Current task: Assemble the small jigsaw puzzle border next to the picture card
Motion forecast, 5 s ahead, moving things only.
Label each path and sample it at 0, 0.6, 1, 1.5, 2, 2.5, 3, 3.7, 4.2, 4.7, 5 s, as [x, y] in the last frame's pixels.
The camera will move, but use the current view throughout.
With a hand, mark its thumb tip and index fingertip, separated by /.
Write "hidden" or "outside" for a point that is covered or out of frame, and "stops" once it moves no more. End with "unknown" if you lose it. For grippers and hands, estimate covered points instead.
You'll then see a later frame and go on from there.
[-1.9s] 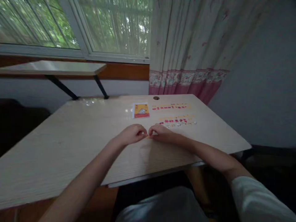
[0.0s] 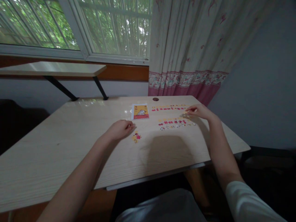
yellow puzzle piece: [186, 113] [196, 119] stops
yellow puzzle piece with dark marks: [136, 141] [136, 141] [136, 141] [136, 141] [135, 139] [147, 130] [148, 131] [160, 118] [157, 121] [155, 113] [153, 108]
left hand: [134, 127]/[131, 131] [132, 132]/[129, 135] [134, 144]/[136, 140] [135, 142]/[135, 140] [135, 142]/[133, 140] [150, 131]/[146, 130] [150, 131]/[146, 130] [134, 133]/[135, 134] [135, 139]/[135, 136] stops
right hand: [187, 113]/[186, 112] [196, 121]/[197, 121] [178, 115]/[177, 117] [156, 134]/[154, 136] [154, 137]/[153, 138] [149, 135]/[148, 128] [148, 134]/[149, 129] [158, 121]/[158, 116] [156, 124]/[156, 119] [156, 115]/[155, 111] [153, 109]/[153, 107]

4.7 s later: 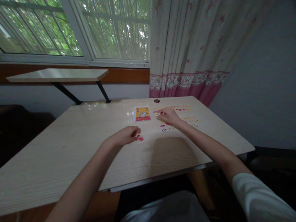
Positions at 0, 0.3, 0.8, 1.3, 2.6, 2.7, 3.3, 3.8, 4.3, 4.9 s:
yellow puzzle piece with dark marks: [157, 115] [154, 109] [152, 109] stops
red puzzle piece: [141, 139] [141, 139] [141, 139] [140, 139] [144, 128] [144, 127] [153, 119] [152, 120] [155, 111] [152, 113]
left hand: [139, 139]/[138, 137] [138, 139]/[137, 137] [139, 138]/[138, 137] [133, 138]/[133, 138] [144, 131]/[143, 133] [145, 130]/[143, 132] [141, 133]/[139, 134] [140, 137]/[138, 137] stops
right hand: [157, 117]/[156, 113] [154, 110]/[154, 109] [152, 110]/[152, 108] [142, 140]/[143, 136] [145, 131]/[144, 125] [145, 131]/[145, 124] [154, 121]/[152, 116] [153, 122]/[151, 118] [156, 112]/[156, 110] [153, 113]/[154, 111]

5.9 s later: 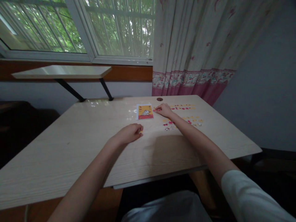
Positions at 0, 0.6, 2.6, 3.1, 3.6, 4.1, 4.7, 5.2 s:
yellow puzzle piece with dark red spot: hidden hidden [151, 128] [152, 128] [153, 129] [160, 121] [188, 105] [197, 109]
left hand: [141, 135]/[141, 134] [141, 135]/[141, 134] [153, 127]/[148, 126] [154, 128]/[151, 129] [154, 131]/[152, 132] [135, 129]/[133, 131] [136, 137]/[136, 134] [136, 139]/[136, 136]
right hand: [155, 111]/[156, 109] [156, 110]/[155, 110] [152, 131]/[151, 127] [153, 129]/[149, 126] [152, 132]/[150, 127] [158, 125]/[158, 119] [187, 105]/[186, 103] [197, 108]/[198, 108]

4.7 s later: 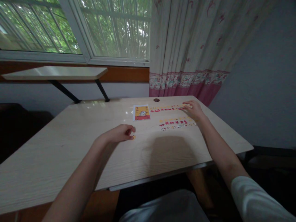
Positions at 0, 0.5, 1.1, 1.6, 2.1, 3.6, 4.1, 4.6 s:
yellow puzzle piece with dark red spot: [184, 105] [193, 109] stops
yellow puzzle piece: [134, 138] [134, 138] [134, 137] [146, 130] [149, 129] [200, 122] [202, 124] [200, 124]
left hand: [133, 138]/[133, 135] [132, 140]/[133, 137] [132, 140]/[131, 137] [147, 133]/[142, 128] unknown
right hand: [183, 106]/[183, 104] [194, 109]/[194, 108] [189, 106]/[188, 105] [149, 131]/[147, 125] [149, 131]/[149, 127] [201, 123]/[200, 122] [202, 125]/[201, 123] [159, 126]/[157, 122]

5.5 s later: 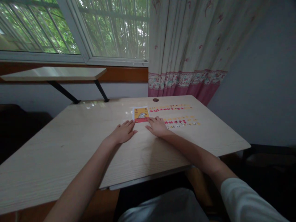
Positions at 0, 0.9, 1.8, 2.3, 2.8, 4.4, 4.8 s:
yellow puzzle piece with red mark: hidden hidden hidden [186, 108] [186, 110] [186, 112] [167, 114]
right hand: [146, 126]/[147, 120] [146, 126]/[150, 121] [178, 106]/[177, 105] [186, 110]/[186, 109] [187, 111]/[186, 111] [185, 112]/[188, 112] [168, 114]/[169, 113]

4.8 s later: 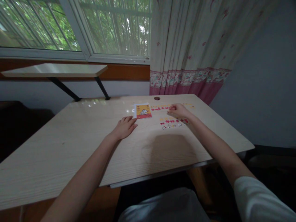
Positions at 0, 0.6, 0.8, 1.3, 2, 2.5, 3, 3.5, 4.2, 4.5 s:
yellow puzzle piece with red mark: [168, 113] [154, 123] stops
right hand: [170, 112]/[170, 112] [157, 120]/[156, 121] [156, 122]/[155, 121] [155, 123]/[155, 123] [154, 123]/[155, 122] [154, 123]/[155, 122] [164, 113]/[163, 114] [178, 109]/[177, 107] [178, 110]/[177, 110] [177, 110]/[177, 110]

